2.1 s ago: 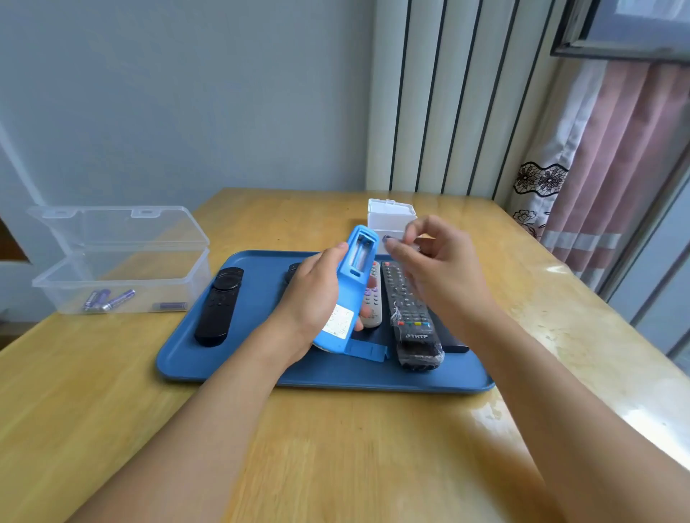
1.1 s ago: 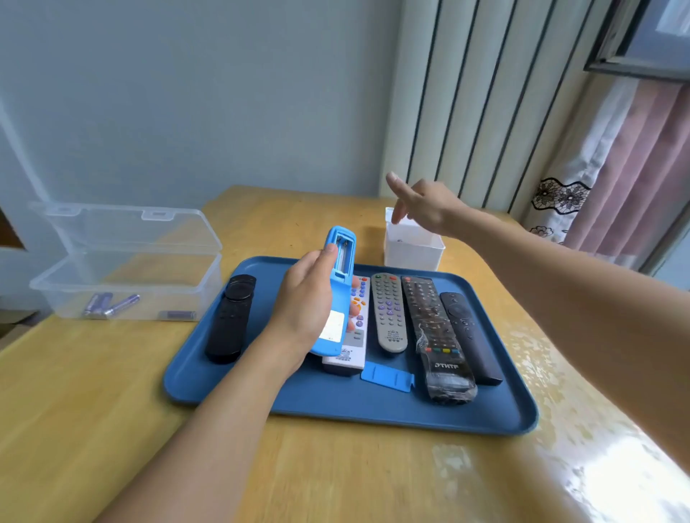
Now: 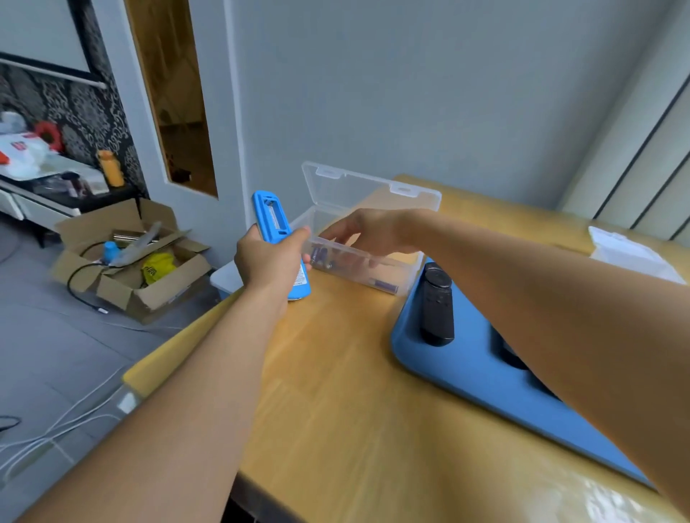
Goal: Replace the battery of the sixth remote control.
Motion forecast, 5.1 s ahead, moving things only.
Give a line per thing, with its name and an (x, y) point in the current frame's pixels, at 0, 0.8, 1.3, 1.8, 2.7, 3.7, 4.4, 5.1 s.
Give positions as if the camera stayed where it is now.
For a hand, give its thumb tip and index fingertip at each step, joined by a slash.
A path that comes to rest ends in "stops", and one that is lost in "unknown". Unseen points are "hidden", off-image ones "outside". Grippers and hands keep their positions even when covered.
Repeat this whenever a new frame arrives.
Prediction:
blue and white remote control: (281, 244) (282, 243) (419, 243) outside (689, 378) (684, 370) outside (679, 371)
purple battery: hidden (357, 237) (558, 247) outside outside outside outside outside
purple battery: hidden hidden (544, 269) outside outside outside outside outside
left hand: (305, 223)/(287, 223) (307, 225)/(281, 228) (435, 217)/(425, 223) outside outside outside outside outside
right hand: (339, 255)/(313, 246) (366, 241)/(372, 247) (544, 242)/(534, 229) outside outside outside outside outside

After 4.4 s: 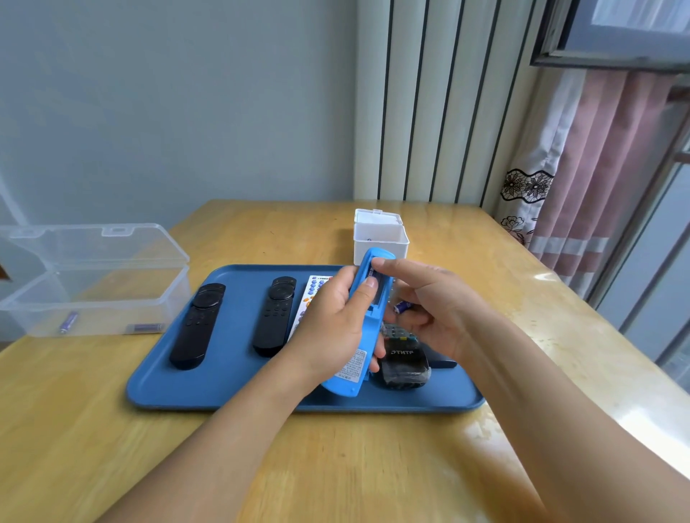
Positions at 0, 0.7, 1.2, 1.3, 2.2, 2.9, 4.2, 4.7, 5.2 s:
blue and white remote control: (363, 321) (352, 313) (349, 314) (346, 316) (346, 310) (351, 309) (356, 303) (363, 320) (360, 314)
purple battery: (361, 266) (354, 271) (347, 266) (345, 265) (332, 256) hidden (362, 266) (364, 269) (365, 271)
purple battery: (403, 306) (387, 261) (382, 264) (382, 264) (342, 271) (356, 267) (383, 288) (384, 290) (375, 269)
left hand: (376, 275)/(387, 286) (356, 254)/(372, 278) (353, 253)/(368, 276) (349, 248)/(368, 274) (334, 263)/(350, 274) (347, 252)/(355, 275) (386, 301)/(372, 249) (393, 309)/(383, 264) (382, 284)/(386, 262)
right hand: (370, 265)/(365, 272) (389, 265)/(367, 237) (382, 255)/(391, 245) (381, 256)/(393, 246) (342, 294)/(342, 285) (364, 286)/(363, 279) (375, 266)/(379, 251) (368, 286)/(372, 279) (368, 267)/(372, 279)

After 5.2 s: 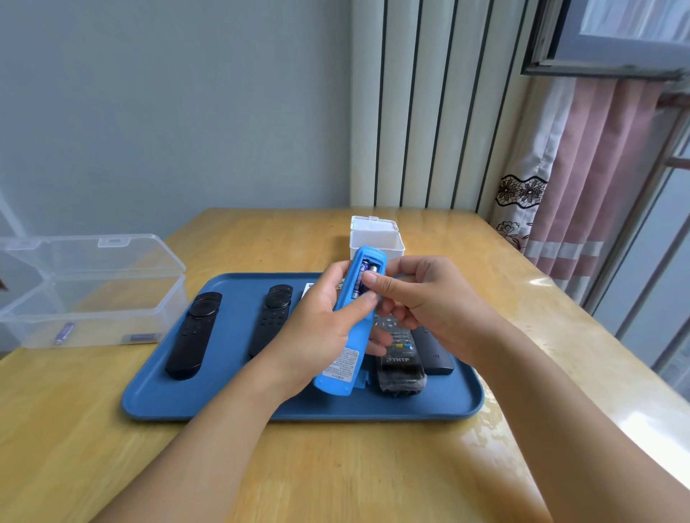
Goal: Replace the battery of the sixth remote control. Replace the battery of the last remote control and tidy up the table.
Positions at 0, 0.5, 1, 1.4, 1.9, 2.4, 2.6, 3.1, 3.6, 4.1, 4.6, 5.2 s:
blue and white remote control: (356, 321) (321, 310) (316, 314) (312, 311) (337, 309) (342, 309) (351, 326) (333, 286) (241, 314) stops
blue battery cover: (352, 381) (352, 381) (340, 377) (364, 318) (355, 279) (349, 269) (358, 281) (339, 273) hidden hidden hidden hidden
slim black remote control: (194, 335) (194, 335) (194, 335) (194, 335) (194, 335) (194, 335) (194, 335) (194, 335) (194, 335) (200, 325) (169, 269) (339, 303)
purple battery: (360, 279) (318, 268) (312, 273) (310, 269) (332, 260) hidden hidden hidden hidden hidden hidden hidden
purple battery: (370, 277) (327, 268) (320, 274) (319, 271) (340, 258) hidden hidden hidden hidden hidden hidden hidden
left hand: (376, 292)/(381, 269) (325, 278)/(338, 270) (319, 284)/(331, 277) (317, 280)/(330, 275) (337, 269)/(353, 261) (365, 277)/(359, 256) (374, 287)/(375, 273) (331, 252)/(314, 245) (182, 299)/(183, 298) (205, 349)/(199, 334) (184, 266)/(177, 271) (345, 279)/(357, 299)
right hand: (363, 275)/(367, 287) (347, 356)/(360, 352) (343, 394)/(359, 374) (385, 316)/(394, 325) (364, 276)/(364, 290) (352, 277)/(346, 288) (355, 275)/(366, 308) (356, 255)/(365, 256) (239, 339)/(238, 332) (217, 359)/(221, 343) (214, 319)/(228, 255) (380, 247)/(384, 239)

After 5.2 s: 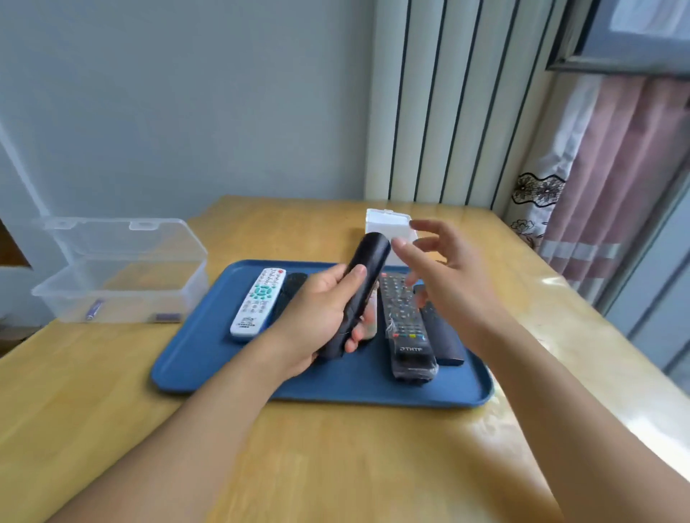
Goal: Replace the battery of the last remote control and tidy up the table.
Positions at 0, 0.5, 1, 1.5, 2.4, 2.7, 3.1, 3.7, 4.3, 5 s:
slim black remote control: (357, 293) (364, 301) (372, 286) (365, 287) (338, 276) (336, 282) (347, 299) (352, 289) stops
black battery cover: (368, 264) (382, 275) (389, 267) (384, 267) (396, 322) (390, 359) (388, 365) stops
purple battery: hidden hidden hidden hidden (346, 237) (346, 243) (361, 255) (368, 261) hidden hidden
purple battery: hidden hidden hidden hidden (355, 240) (355, 245) (369, 259) hidden hidden (369, 258)
left hand: (364, 270)/(375, 290) (378, 276)/(386, 295) (371, 289)/(386, 287) (369, 283)/(384, 276) (336, 263)/(351, 266) (338, 265)/(346, 269) (356, 277)/(363, 282) (367, 278)/(355, 291) (369, 283)/(349, 294) (368, 286)/(353, 281)
right hand: (399, 241)/(403, 233) (380, 260)/(381, 249) (397, 246)/(393, 241) (387, 256)/(396, 235) (393, 296)/(388, 289) (387, 333)/(405, 326) (381, 259)/(389, 247) (379, 267)/(370, 255) (368, 257)/(380, 265) (383, 254)/(392, 253)

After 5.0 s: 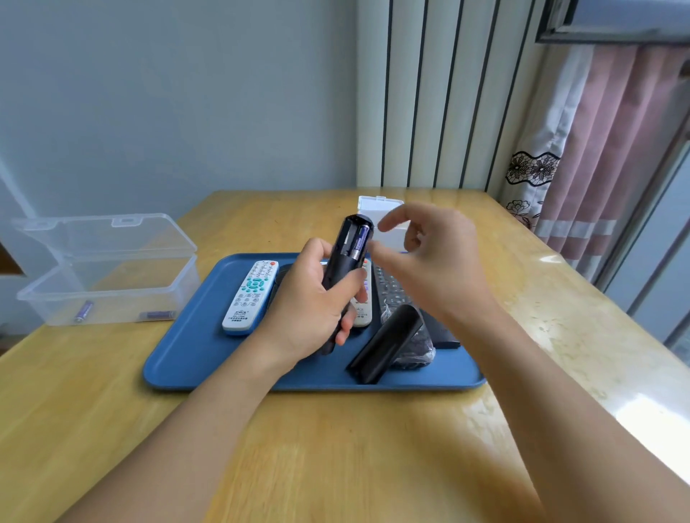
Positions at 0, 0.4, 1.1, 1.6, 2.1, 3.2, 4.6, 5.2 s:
slim black remote control: (341, 276) (340, 276) (343, 279) (338, 280) (337, 282) (329, 282) (153, 246) (9, 300)
purple battery: (359, 242) (360, 250) (362, 266) (360, 263) (360, 265) (396, 240) hidden hidden
left hand: (360, 270)/(343, 266) (356, 275)/(342, 270) (358, 277)/(341, 275) (359, 278)/(339, 277) (356, 282)/(340, 279) (348, 261)/(334, 267) (180, 245)/(174, 249) (35, 286)/(26, 284)
right hand: (373, 237)/(382, 235) (359, 263)/(367, 253) (362, 270)/(365, 262) (360, 268)/(355, 256) (358, 267)/(352, 259) (385, 228)/(401, 241) (244, 244)/(232, 254) (128, 280)/(75, 287)

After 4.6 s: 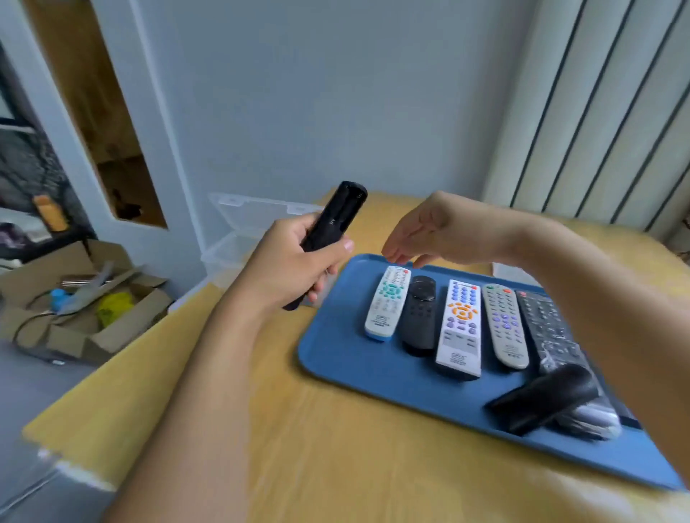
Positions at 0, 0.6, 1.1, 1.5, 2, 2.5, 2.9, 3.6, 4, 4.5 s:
slim black remote control: (323, 239) (193, 260) (193, 260) (220, 258) (221, 261) (226, 256) (436, 282) (546, 336) (541, 343) (526, 335)
purple battery: (243, 282) (243, 282) (243, 282) (284, 287) (270, 275) (287, 241) (527, 247) (615, 289) (595, 287) (572, 285)
purple battery: (299, 299) (299, 299) (299, 299) (299, 299) (297, 285) (403, 255) (531, 218) (620, 260) (580, 266) (603, 254)
left hand: (347, 242)/(339, 245) (212, 252)/(206, 249) (209, 257)/(208, 251) (260, 245)/(237, 250) (260, 246)/(238, 258) (263, 247)/(242, 250) (481, 275)/(454, 257) (582, 323)/(590, 309) (566, 299)/(567, 317) (549, 286)/(543, 312)
right hand: (402, 253)/(388, 260) (279, 261)/(236, 258) (268, 264)/(269, 274) (293, 287)/(298, 291) (287, 279)/(286, 289) (305, 242)/(299, 252) (518, 232)/(508, 231) (608, 268)/(601, 264) (572, 276)/(569, 270) (592, 265)/(567, 266)

